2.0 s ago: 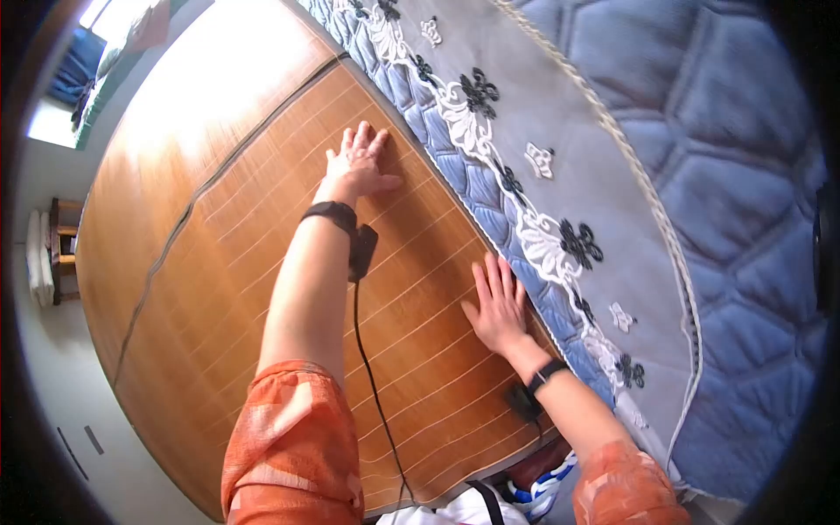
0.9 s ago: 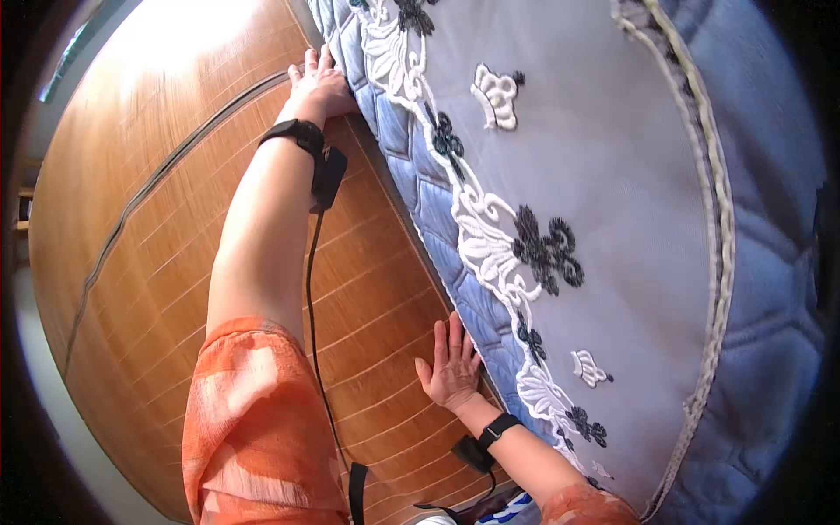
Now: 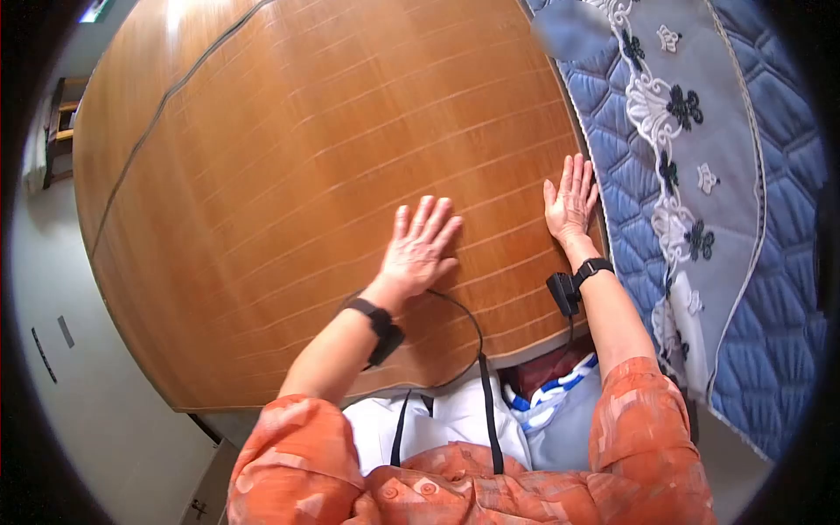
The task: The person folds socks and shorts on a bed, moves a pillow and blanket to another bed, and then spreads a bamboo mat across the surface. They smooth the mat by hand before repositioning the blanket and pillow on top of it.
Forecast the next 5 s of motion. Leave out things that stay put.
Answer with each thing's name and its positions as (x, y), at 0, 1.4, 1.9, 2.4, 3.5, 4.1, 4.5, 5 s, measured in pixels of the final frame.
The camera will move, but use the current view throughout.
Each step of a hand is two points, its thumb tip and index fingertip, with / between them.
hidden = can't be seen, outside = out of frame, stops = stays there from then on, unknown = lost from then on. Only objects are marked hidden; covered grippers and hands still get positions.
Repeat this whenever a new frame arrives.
brown bamboo mat: (249, 131) (266, 243) (200, 254) (149, 281) (97, 270) (85, 247) (84, 252) (85, 272)
left hand: (457, 261)/(457, 216) (337, 340)/(320, 303) (285, 350)/(269, 327) unknown
right hand: (546, 184)/(571, 156) (550, 277)/(574, 265) (306, 316)/(310, 295) (222, 346)/(211, 326) (161, 345)/(154, 327) (151, 339)/(148, 322) (151, 333)/(146, 316) (149, 355)/(148, 339)

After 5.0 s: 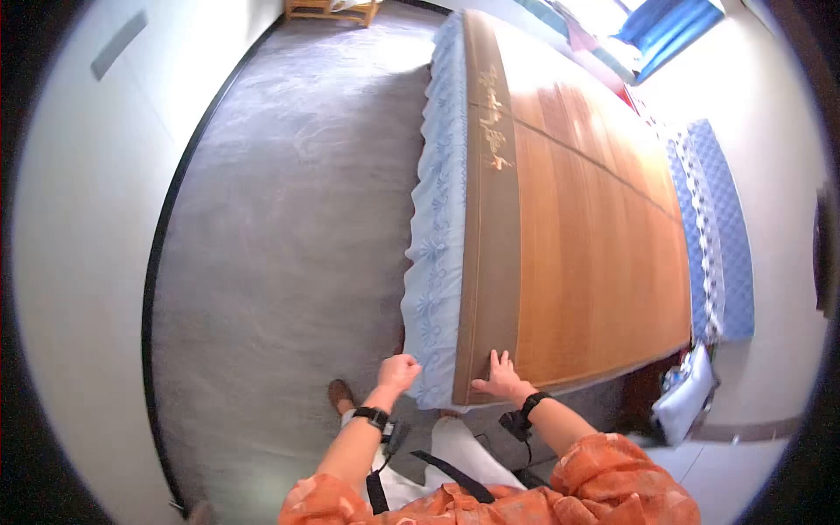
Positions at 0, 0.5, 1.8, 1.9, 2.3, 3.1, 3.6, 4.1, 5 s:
brown bamboo mat: (577, 177) (579, 175) (579, 175) (579, 175) (579, 175) (579, 175) (579, 175) (579, 175) (647, 146)
left hand: (418, 367)/(414, 369) (345, 252)/(341, 255) outside outside outside outside (552, 16)/(550, 15) (603, 62)/(601, 63) (651, 133)/(648, 131)
right hand: (473, 383)/(497, 350) (474, 400)/(480, 392) (481, 52)/(488, 62) (484, 34)/(491, 43) (475, 21)/(486, 30) (498, 7)/(494, 16) (538, 21)/(533, 26) (581, 61)/(577, 63) (599, 90)/(598, 91)

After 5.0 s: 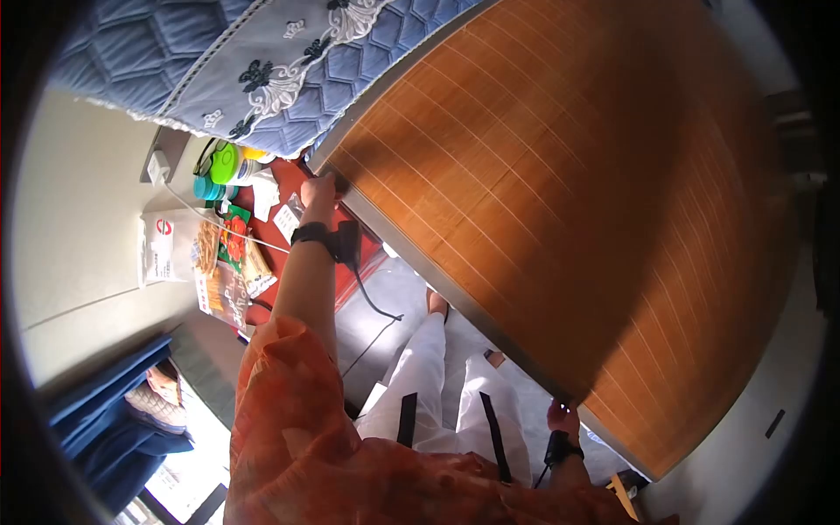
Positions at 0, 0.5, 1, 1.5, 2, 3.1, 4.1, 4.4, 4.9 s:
brown bamboo mat: (617, 184) (579, 162) (655, 135) (655, 126) (639, 95) (659, 73) (646, 195) (634, 296) (581, 345)
left hand: (331, 173)/(336, 186) (320, 163)/(320, 167) (318, 157)/(316, 160) unknown
right hand: (578, 398)/(566, 396) (576, 399)/(570, 395) (571, 399)/(559, 396) (604, 336)/(617, 332) (604, 218)/(628, 215) unknown

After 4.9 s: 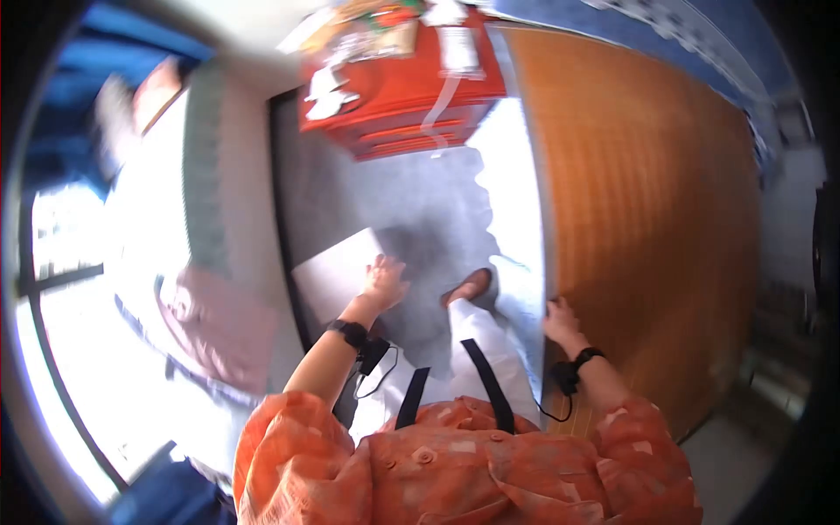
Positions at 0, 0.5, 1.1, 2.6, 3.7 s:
light gray-blue pillow: (177, 400) (177, 400) (200, 393) (338, 490) (116, 279)
pink blanket: (217, 322) (217, 322) (217, 322) (217, 322) (198, 365)
left hand: (408, 285)/(404, 265) (191, 412)/(176, 404) (209, 458)/(215, 455) outside (184, 328)/(164, 314)
right hand: (544, 319)/(550, 304) (362, 349)/(364, 336) (322, 373)/(326, 360) (476, 517)/(435, 513) (96, 334)/(81, 312)

